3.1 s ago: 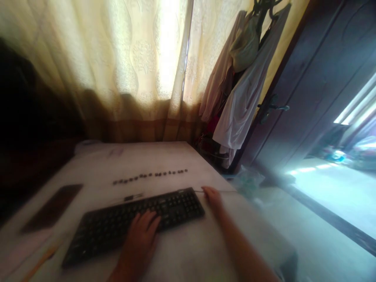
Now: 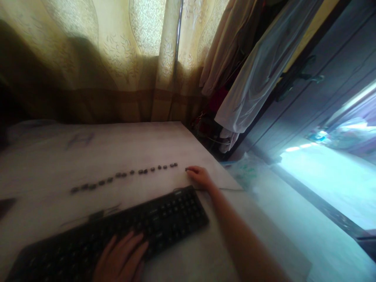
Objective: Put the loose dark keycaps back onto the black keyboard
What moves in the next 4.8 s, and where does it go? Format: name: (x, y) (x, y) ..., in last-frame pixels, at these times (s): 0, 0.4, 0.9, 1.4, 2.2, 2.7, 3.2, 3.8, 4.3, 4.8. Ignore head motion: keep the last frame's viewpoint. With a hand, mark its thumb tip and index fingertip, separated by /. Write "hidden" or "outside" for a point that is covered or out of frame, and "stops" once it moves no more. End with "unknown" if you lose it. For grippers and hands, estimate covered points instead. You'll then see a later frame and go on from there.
dark keycap: (186, 169) (172, 194) (172, 195) (172, 195) hidden hidden hidden hidden hidden hidden
dark keycap: (176, 164) (176, 164) (176, 164) (176, 164) (176, 164) (176, 164) (176, 164) (176, 164) (177, 174) (170, 192)
left hand: (136, 263)/(147, 245) (138, 264)/(148, 245) (138, 265)/(148, 246) (137, 265)/(147, 246) (137, 265)/(147, 246) (169, 213)/(168, 197) (168, 213)/(170, 198) (164, 213)/(169, 198) (164, 215)/(165, 200) (164, 218)/(164, 202)
right hand: (188, 172)/(184, 170) (173, 198)/(169, 195) (174, 199)/(169, 192) (175, 197)/(169, 195) (174, 196)/(171, 199) (177, 195)/(170, 194) (178, 198)/(170, 198) (178, 168)/(174, 161) (178, 176)/(174, 173) (172, 194)/(167, 190)

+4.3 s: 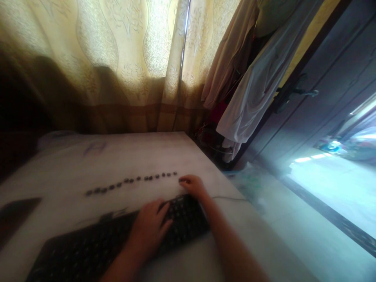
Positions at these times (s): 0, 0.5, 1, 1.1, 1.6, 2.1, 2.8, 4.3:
dark keycap: (180, 181) (173, 197) (170, 200) (170, 201) hidden hidden hidden hidden
right hand: (181, 183)/(178, 180) (175, 199)/(170, 195) (174, 202)/(169, 200) (172, 203)/(168, 201) (171, 204)/(168, 202) (172, 205)/(166, 202) (173, 203)/(169, 203) (172, 201)/(170, 202)

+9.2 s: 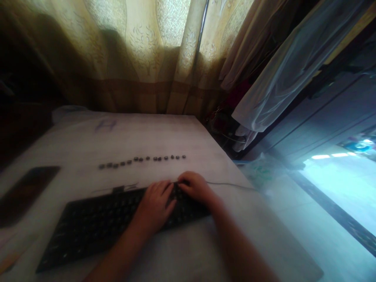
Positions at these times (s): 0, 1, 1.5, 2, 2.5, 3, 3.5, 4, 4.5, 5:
left hand: (173, 200)/(175, 185) (173, 200)/(174, 186) (168, 190)/(169, 181) (169, 187)/(169, 185) (170, 188)/(171, 182) (171, 188)/(171, 182) (172, 184)/(167, 183) (172, 186)/(170, 184) stops
right hand: (180, 185)/(177, 184) (178, 187)/(173, 185) (178, 182)/(174, 182) (175, 186)/(170, 183) (174, 185)/(172, 182) (174, 188)/(168, 183) (174, 186)/(170, 181) (176, 184)/(173, 183) stops

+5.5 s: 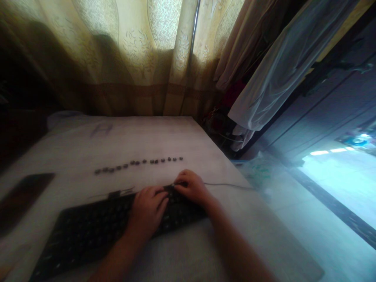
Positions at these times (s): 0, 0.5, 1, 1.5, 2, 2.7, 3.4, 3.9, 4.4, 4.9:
left hand: (165, 199)/(168, 195) (165, 201)/(168, 194) (170, 202)/(173, 189) (171, 201)/(173, 190) (169, 201)/(170, 191) (169, 201)/(170, 191) (170, 201)/(172, 189) (166, 189)/(168, 186) (167, 192)/(171, 186) (165, 189)/(166, 184)
right hand: (176, 187)/(174, 186) (178, 184)/(177, 182) (178, 188)/(176, 187) (177, 188)/(175, 187) (179, 186)/(177, 186) (177, 188)/(175, 187) (178, 188)/(176, 186) (170, 189)/(170, 189) (171, 190)/(164, 188) (178, 184)/(175, 183)

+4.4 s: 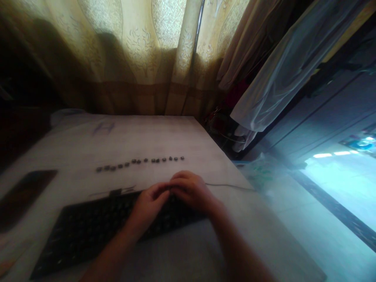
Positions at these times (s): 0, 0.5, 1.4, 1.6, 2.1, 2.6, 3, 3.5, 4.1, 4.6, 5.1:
dark keycap: (182, 158) (182, 158) (182, 158) (182, 158) (182, 158) (182, 158) (182, 158) (182, 158) (182, 158) (178, 177) (171, 186)
left hand: (168, 191)/(172, 185) (166, 189)/(167, 183) (172, 198)/(175, 188) (171, 198)/(174, 188) (172, 199)/(174, 189) (172, 199)/(173, 189) (172, 198)/(174, 186) (162, 201)/(163, 187) (163, 201)/(163, 187) (164, 201)/(165, 186) (163, 201)/(168, 188)
right hand: (172, 189)/(165, 187) (179, 183)/(176, 183) (178, 186)/(175, 186) (177, 186)/(175, 186) (179, 188)/(176, 189) (183, 182)/(177, 184) (184, 179)/(179, 180) (189, 164)/(185, 162) (183, 158)/(181, 158) (180, 178)/(176, 175) (173, 189)/(169, 186)

